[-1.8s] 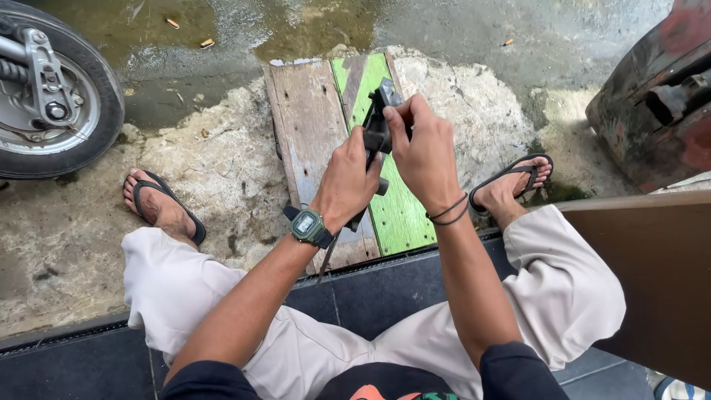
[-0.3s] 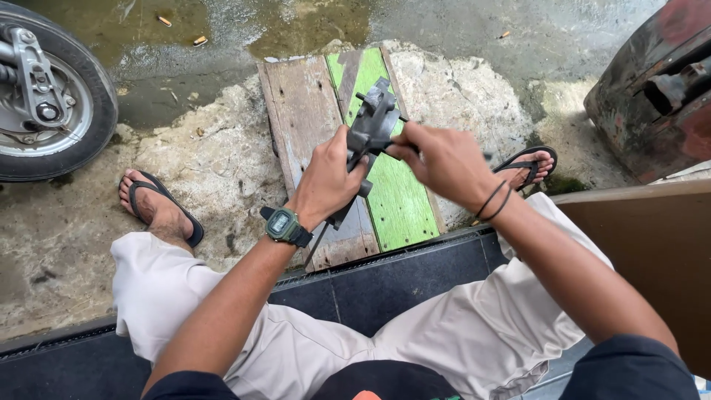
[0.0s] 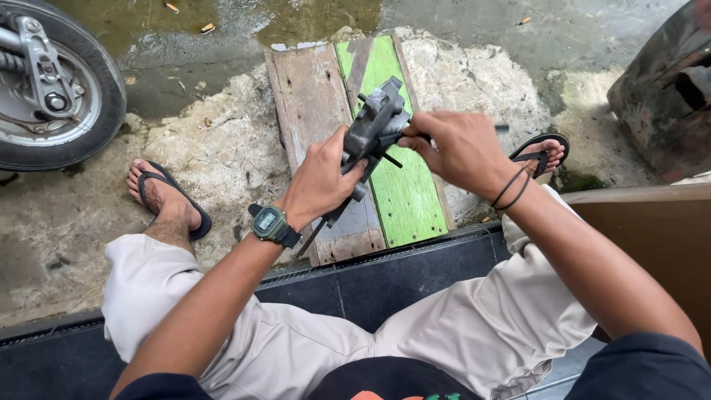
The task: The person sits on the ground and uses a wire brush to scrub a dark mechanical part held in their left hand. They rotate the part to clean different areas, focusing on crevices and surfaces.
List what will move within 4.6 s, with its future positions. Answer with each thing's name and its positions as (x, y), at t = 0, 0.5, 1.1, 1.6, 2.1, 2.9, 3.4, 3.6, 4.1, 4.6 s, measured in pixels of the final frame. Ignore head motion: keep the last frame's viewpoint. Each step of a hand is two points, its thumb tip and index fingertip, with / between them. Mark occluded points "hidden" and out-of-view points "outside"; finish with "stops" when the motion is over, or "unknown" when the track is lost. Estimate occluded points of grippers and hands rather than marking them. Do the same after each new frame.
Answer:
black wire brush: (435, 133) (443, 112) (440, 125) (476, 92) (454, 98) (437, 116) (452, 106) (423, 126) (442, 116) (453, 113)
left hand: (364, 166)/(358, 147) (359, 164)/(359, 134) (363, 166)/(355, 157) (362, 165)/(361, 143) (363, 165)/(365, 135) (363, 165)/(364, 141) (365, 166)/(366, 140) (363, 169)/(362, 149) (364, 166)/(365, 142) (365, 163)/(366, 138)
right hand: (404, 143)/(414, 142) (410, 129)/(425, 129) (410, 147)/(420, 133) (429, 117)/(458, 103) (405, 135)/(430, 117) (393, 148)/(419, 125) (407, 125)/(439, 109) (375, 151)/(407, 130) (392, 136)/(430, 118) (404, 126)/(440, 117)

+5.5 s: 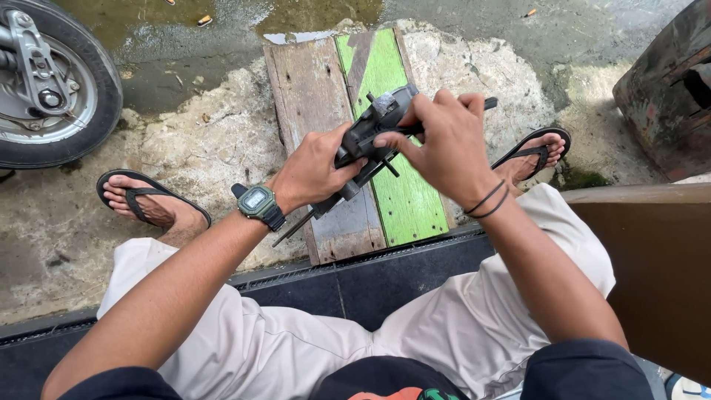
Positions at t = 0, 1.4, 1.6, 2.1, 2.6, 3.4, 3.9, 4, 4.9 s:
dark gray metal engine casing: (362, 142) (374, 141) (377, 146) (378, 145) (377, 143) (375, 142) (379, 141) (378, 139) (366, 147)
black wire brush: (422, 126) (437, 129) (426, 131) (433, 127) (433, 124) (431, 126) (480, 117) (461, 127) (445, 128)
left hand: (367, 159)/(356, 150) (384, 162)/(374, 155) (391, 157)/(383, 152) (384, 159)/(380, 155) (382, 155)/(378, 150) (380, 153)/(378, 146) (380, 164)/(368, 155) (379, 163)/(369, 153) (358, 167)/(359, 152)
right hand: (376, 142)/(407, 126) (383, 138)/(419, 128) (377, 145)/(409, 130) (387, 138)/(420, 125) (389, 129)/(422, 118) (386, 128)/(418, 120) (445, 123)/(462, 118) (423, 139)/(440, 130) (401, 149)/(429, 137)

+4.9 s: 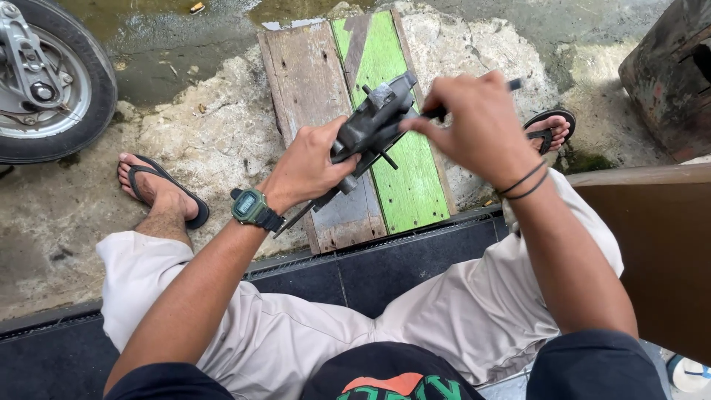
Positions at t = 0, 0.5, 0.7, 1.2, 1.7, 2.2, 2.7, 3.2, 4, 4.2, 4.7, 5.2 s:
dark gray metal engine casing: (363, 133) (357, 137) (354, 137) (348, 135) (339, 129) (351, 124) (352, 117) (355, 118) (351, 117) (352, 114) (355, 116) (357, 119)
black wire brush: (444, 111) (489, 113) (483, 116) (456, 135) (426, 144) (423, 140) (413, 147) (433, 128) (434, 121) (412, 141) (427, 132) (435, 129)
left hand: (355, 154)/(357, 139) (344, 157)/(353, 126) (343, 160)/(349, 124) (339, 156)/(338, 116) (333, 151)/(326, 134) (344, 143)/(336, 136) (349, 131)/(335, 127) (350, 136)/(337, 130) (347, 128)/(335, 123) (347, 128)/(333, 127) stops
right hand: (399, 134)/(428, 121) (484, 120)/(480, 105) (478, 124)/(482, 116) (457, 143)/(453, 131) (429, 157)/(421, 131) (432, 159)/(417, 136) (423, 159)/(408, 149) (441, 141)/(429, 127) (437, 132)/(430, 123) (416, 152)/(406, 141) (432, 144)/(422, 135) (439, 139)/(434, 128)

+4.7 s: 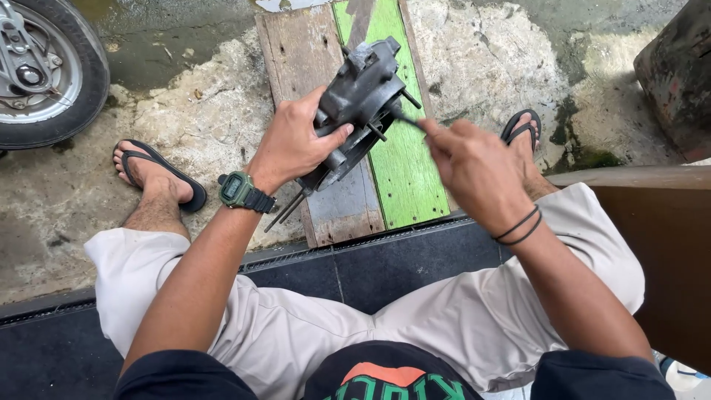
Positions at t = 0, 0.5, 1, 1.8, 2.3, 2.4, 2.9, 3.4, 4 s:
black wire brush: (428, 130) (436, 127) (425, 150) (421, 143) (436, 129) (424, 148) (433, 133) stops
left hand: (349, 124)/(334, 120) (349, 126)/(335, 124) (350, 137)/(340, 131) (356, 136)/(341, 134) (358, 140)/(342, 135) (355, 139)/(340, 133) (354, 141)/(339, 140) stops
right hand: (432, 144)/(423, 133) (440, 138)/(435, 126) (434, 162)/(423, 148) (426, 153)/(417, 144) (443, 136)/(432, 124) (428, 154)/(418, 143) (445, 147)/(430, 136) (441, 140)/(437, 129) (438, 140)/(433, 130)

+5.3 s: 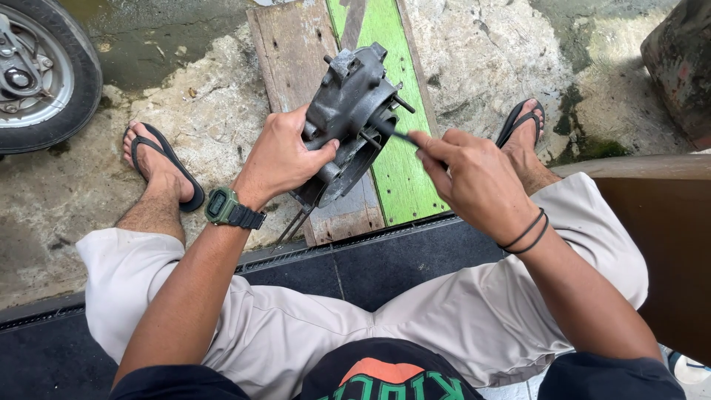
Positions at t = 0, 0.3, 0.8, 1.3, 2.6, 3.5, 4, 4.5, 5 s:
black wire brush: (418, 142) (412, 148) (423, 133) (433, 127) (417, 147) (417, 146) (416, 151) (423, 140) (431, 130)
right hand: (422, 150)/(409, 138) (416, 155)/(406, 144) (431, 145)/(420, 132) (436, 136)/(431, 121) (418, 157)/(412, 142) (424, 156)/(415, 144) (421, 159)/(412, 147) (430, 149)/(418, 143) (435, 138)/(426, 124)

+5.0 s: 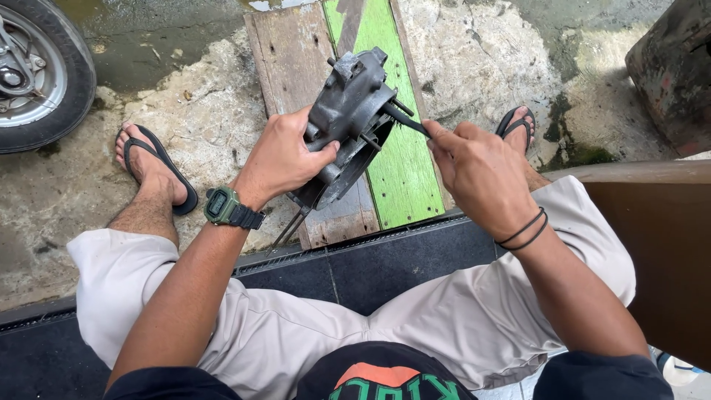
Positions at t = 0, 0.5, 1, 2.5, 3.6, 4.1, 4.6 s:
black wire brush: (428, 133) (427, 133) (415, 148) (428, 128) (424, 133) (413, 146) (422, 137)
right hand: (432, 141)/(423, 127) (435, 141)/(424, 128) (416, 156)/(409, 145) (433, 136)/(427, 123) (433, 146)/(421, 129) (417, 158)/(409, 143) (429, 149)/(417, 135)

